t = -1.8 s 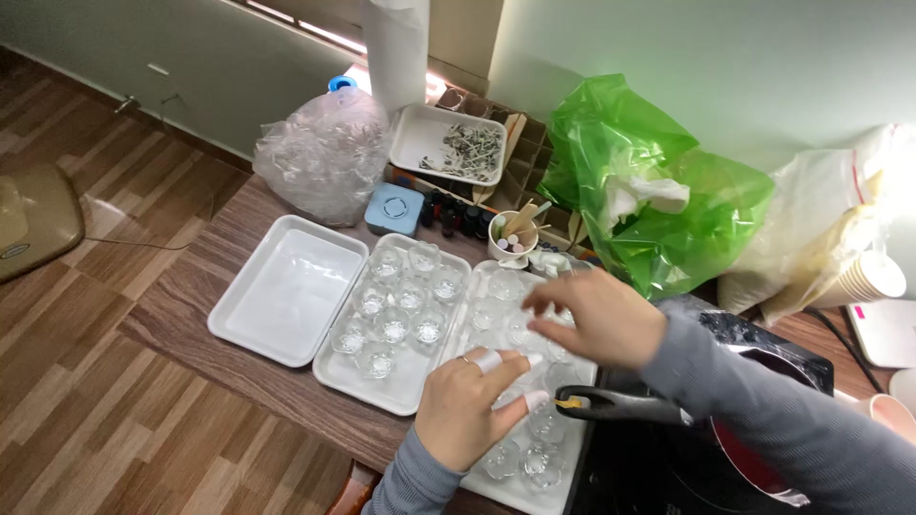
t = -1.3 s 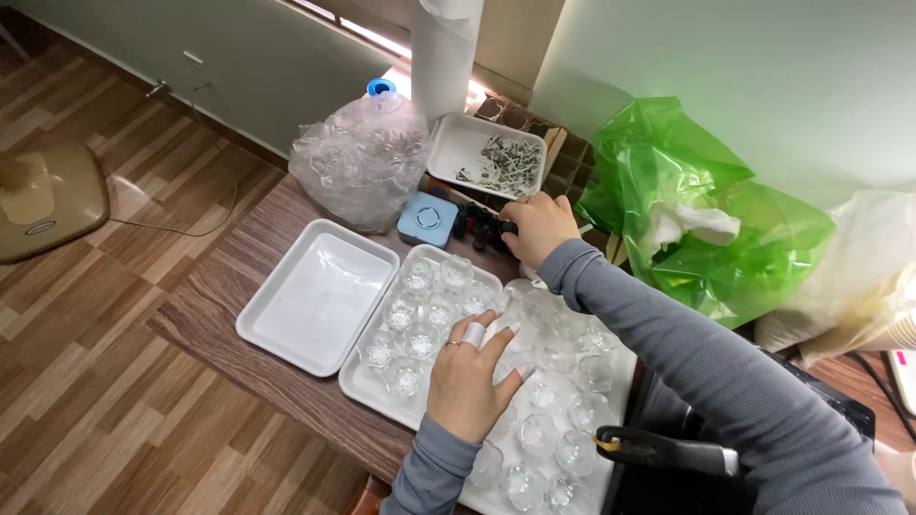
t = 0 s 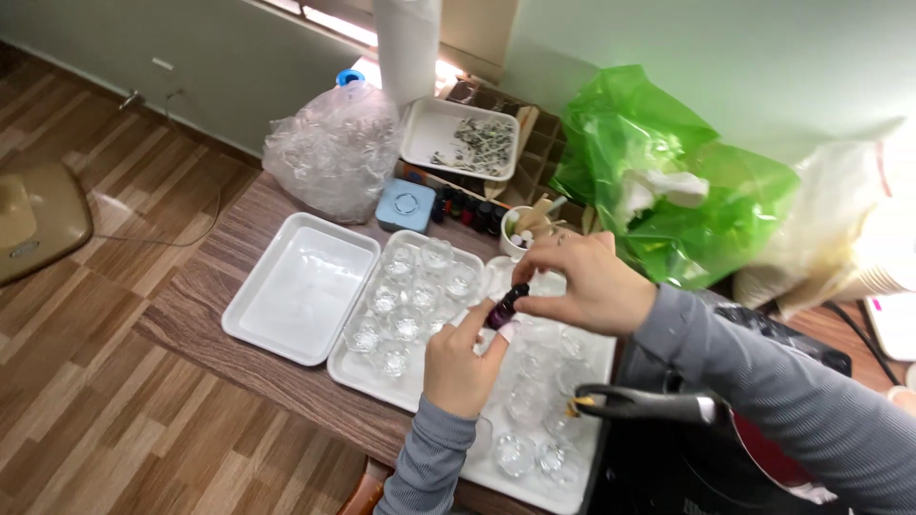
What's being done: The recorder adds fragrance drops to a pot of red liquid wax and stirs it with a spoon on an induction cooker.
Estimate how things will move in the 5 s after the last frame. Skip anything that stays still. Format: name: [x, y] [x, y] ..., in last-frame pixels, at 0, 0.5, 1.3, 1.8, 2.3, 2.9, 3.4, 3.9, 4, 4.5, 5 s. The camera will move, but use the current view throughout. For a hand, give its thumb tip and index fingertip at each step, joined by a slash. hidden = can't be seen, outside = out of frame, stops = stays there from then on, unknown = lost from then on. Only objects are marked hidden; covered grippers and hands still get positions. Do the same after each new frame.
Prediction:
small dark purple fragrance bottle: [501, 313] [592, 388] [734, 433] [740, 436] [754, 434] [780, 431] [734, 456] [776, 427] [771, 420] [684, 446] [735, 431]
small black bottle cap: [517, 292] [615, 362] [752, 398] [773, 410] [780, 430] [796, 409] [799, 410] [802, 410] [780, 403] [769, 407] [758, 411]
left hand: [510, 333]/[491, 302] [610, 399]/[573, 387] [684, 511]/[638, 424] [675, 477]/[651, 419] [661, 460]/[643, 415] [657, 459]/[641, 416] [647, 449]/[629, 411] stops
right hand: [522, 311]/[523, 288] [597, 430]/[626, 346] [783, 442]/[730, 379] [745, 453]/[789, 391] [753, 454]/[813, 395] [819, 444]/[799, 392] [734, 472]/[820, 465] [803, 442]/[811, 390] [808, 436]/[775, 388] [675, 464]/[712, 452] [780, 445]/[748, 393]

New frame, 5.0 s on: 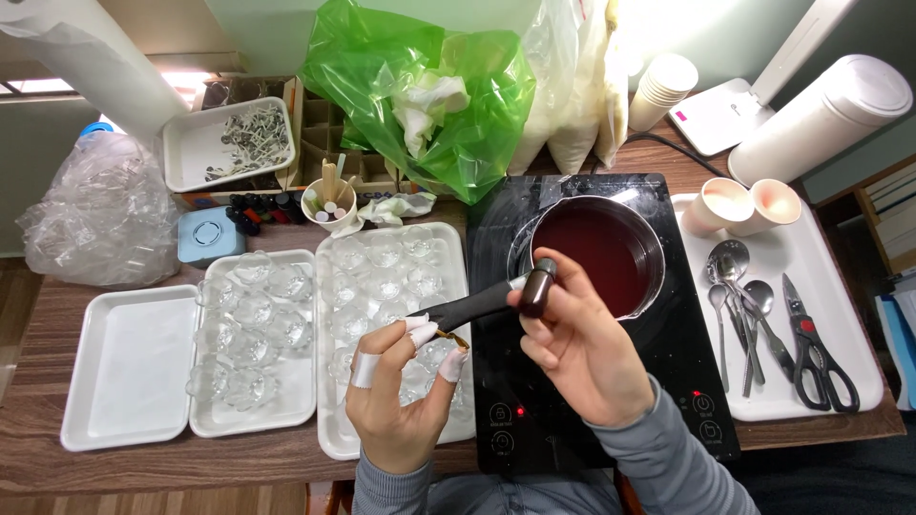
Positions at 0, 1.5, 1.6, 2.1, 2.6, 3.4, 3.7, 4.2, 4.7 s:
small dark purple fragrance bottle: [535, 295] [508, 360] [539, 329] [512, 346] [584, 293] [561, 305] [562, 298] [523, 329] [555, 321]
small black bottle cap: [545, 267] [539, 333] [565, 291] [530, 346] [593, 263] [588, 273] [582, 268] [545, 308] [559, 292]
left hand: [462, 350]/[426, 326] [453, 355]/[419, 331] [453, 355]/[419, 332] [453, 350]/[418, 328] [447, 346]/[417, 328] [448, 345]/[418, 326] [448, 346]/[420, 328] [447, 345]/[421, 329] [461, 344]/[446, 321]
right hand: [564, 288]/[538, 256] [511, 382]/[529, 319] [550, 344]/[565, 273] [534, 351]/[538, 319] [608, 294]/[594, 245] [564, 321]/[590, 254] [589, 297]/[578, 249] [525, 349]/[542, 291] [573, 328]/[571, 253]

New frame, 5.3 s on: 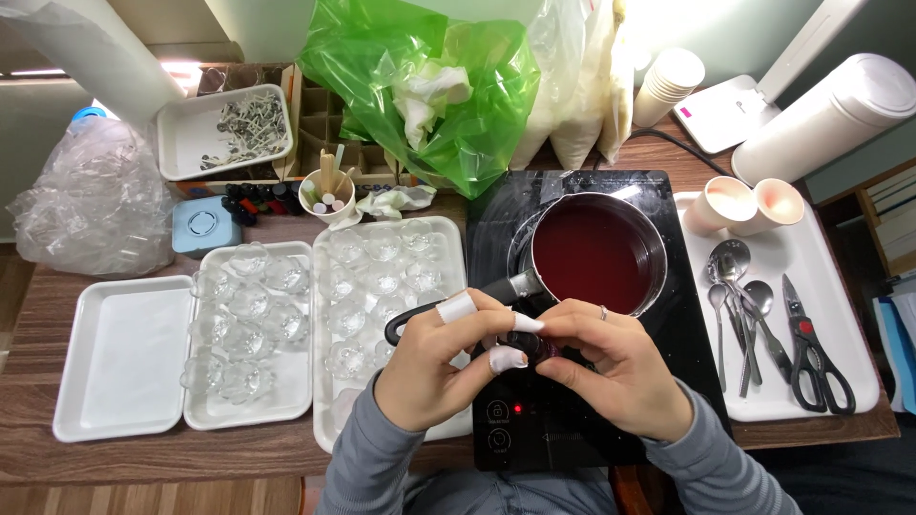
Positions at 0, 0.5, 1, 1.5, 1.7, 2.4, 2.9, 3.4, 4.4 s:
small dark purple fragrance bottle: [538, 348] [552, 331] [576, 324] [583, 315] [590, 308] [604, 300] [640, 241] [622, 244] [616, 247]
small black bottle cap: [520, 343] [519, 320] [545, 319] [550, 306] [553, 297] [576, 293] [519, 280] [507, 293] [502, 292]
left hand: [519, 357]/[527, 322] [538, 326]/[509, 305] [538, 342]/[545, 297] [561, 330]/[553, 291] [577, 304]/[545, 287] [577, 311]/[576, 273] [538, 289]/[518, 273] [527, 302]/[501, 285] [522, 302]/[497, 282]
right hand: [543, 376]/[530, 337] [537, 351]/[547, 302] [560, 346]/[560, 305] [565, 340]/[568, 299] [572, 327]/[578, 290] [586, 317]/[595, 280] [643, 251]/[650, 221] [654, 254]/[632, 226] [645, 252]/[628, 233]

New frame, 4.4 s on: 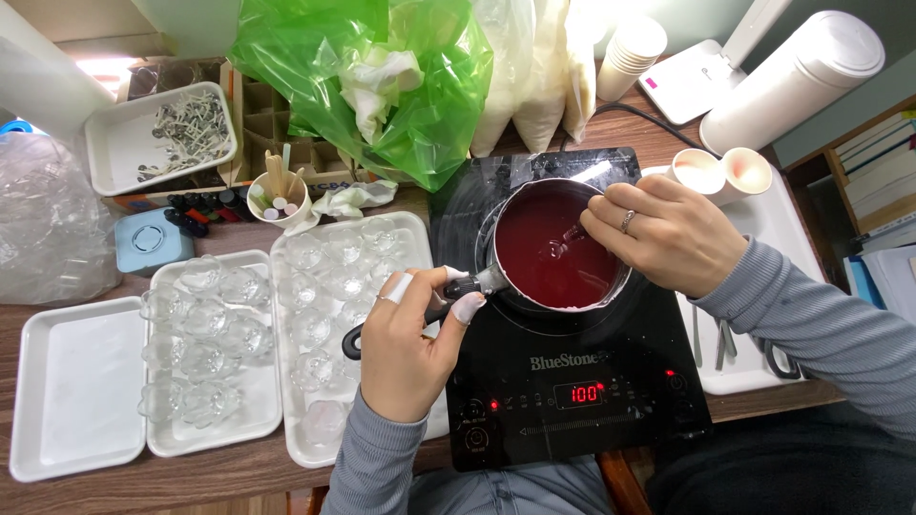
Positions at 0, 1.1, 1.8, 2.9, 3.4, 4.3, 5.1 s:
small dark purple fragrance bottle: [580, 229] [588, 224] [561, 257] [565, 261] [555, 268] [551, 265] [504, 267]
small black bottle cap: [459, 288] [459, 285] [523, 241] [517, 257] [517, 263] [507, 262] [525, 245]
left hand: [481, 297]/[454, 277] [480, 295]/[456, 275] [529, 260]/[521, 219] [512, 274]/[515, 235] [512, 277]/[517, 241] [502, 278]/[508, 239] [487, 289]/[486, 258]
right hand: [610, 232]/[591, 213] [602, 235]/[593, 212] [575, 279]/[554, 255] [593, 252]/[565, 256] [577, 274]/[563, 266] [555, 281]/[556, 243] [507, 297]/[502, 242]

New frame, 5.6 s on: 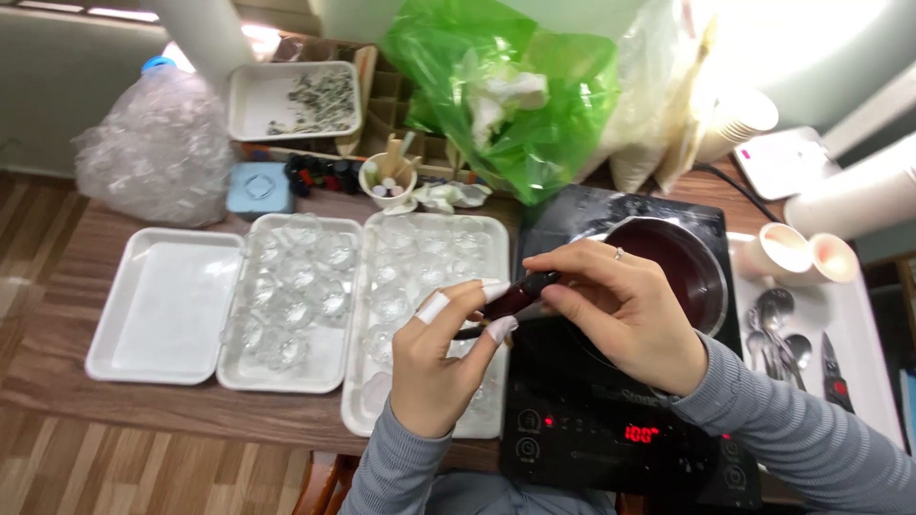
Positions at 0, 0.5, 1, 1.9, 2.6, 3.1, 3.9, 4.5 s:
small dark purple fragrance bottle: [511, 300] [351, 218] [312, 189] hidden hidden hidden hidden hidden
small black bottle cap: [541, 280] [361, 196] hidden hidden hidden hidden hidden hidden
long metal spoon: hidden hidden hidden hidden hidden [797, 355] [775, 358] [774, 364]
left hand: [509, 322]/[494, 285] [404, 310]/[362, 267] [419, 319]/[420, 295] [468, 339]/[455, 296] [512, 331]/[518, 302] stops
right hand: [555, 290]/[533, 262] [362, 210]/[355, 187] [319, 197]/[309, 187] [351, 200]/[334, 187] [645, 328]/[641, 306] [802, 363]/[812, 350] [774, 387]/[784, 392] [783, 397]/[789, 392]

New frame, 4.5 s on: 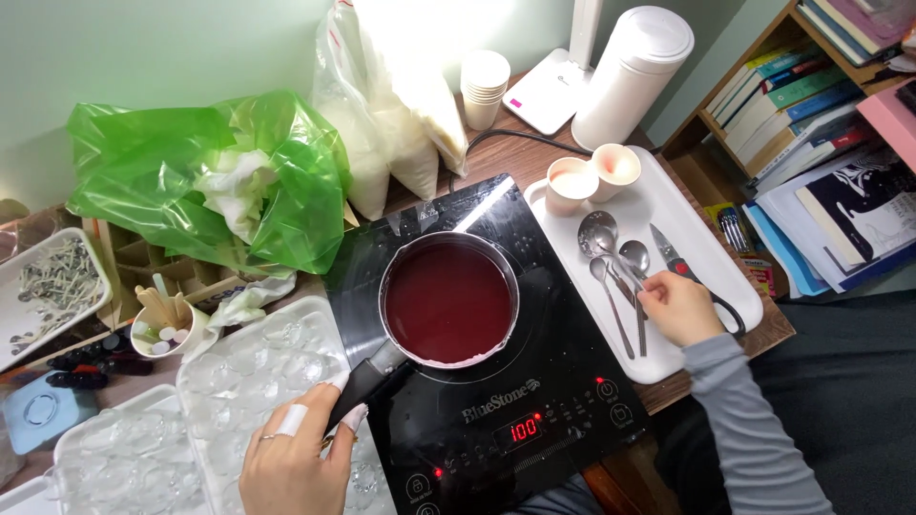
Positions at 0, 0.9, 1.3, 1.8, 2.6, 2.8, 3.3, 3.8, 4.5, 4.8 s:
long metal spoon: [627, 270] [521, 287] [480, 284] [481, 345] [493, 337] [447, 347] [473, 311] [443, 295] [456, 307] [444, 368]
left hand: [355, 412]/[335, 380] [343, 432]/[311, 411] [342, 430]/[310, 412] [344, 429]/[314, 403] stops
right hand: [645, 295]/[649, 287] [581, 272]/[560, 270] [505, 278]/[493, 270] [508, 338]/[495, 336] [512, 329]/[508, 328] [473, 346]/[463, 343] [493, 313]/[487, 309] [468, 311]/[458, 305] [480, 327]/[467, 315] [474, 378]/[459, 369]

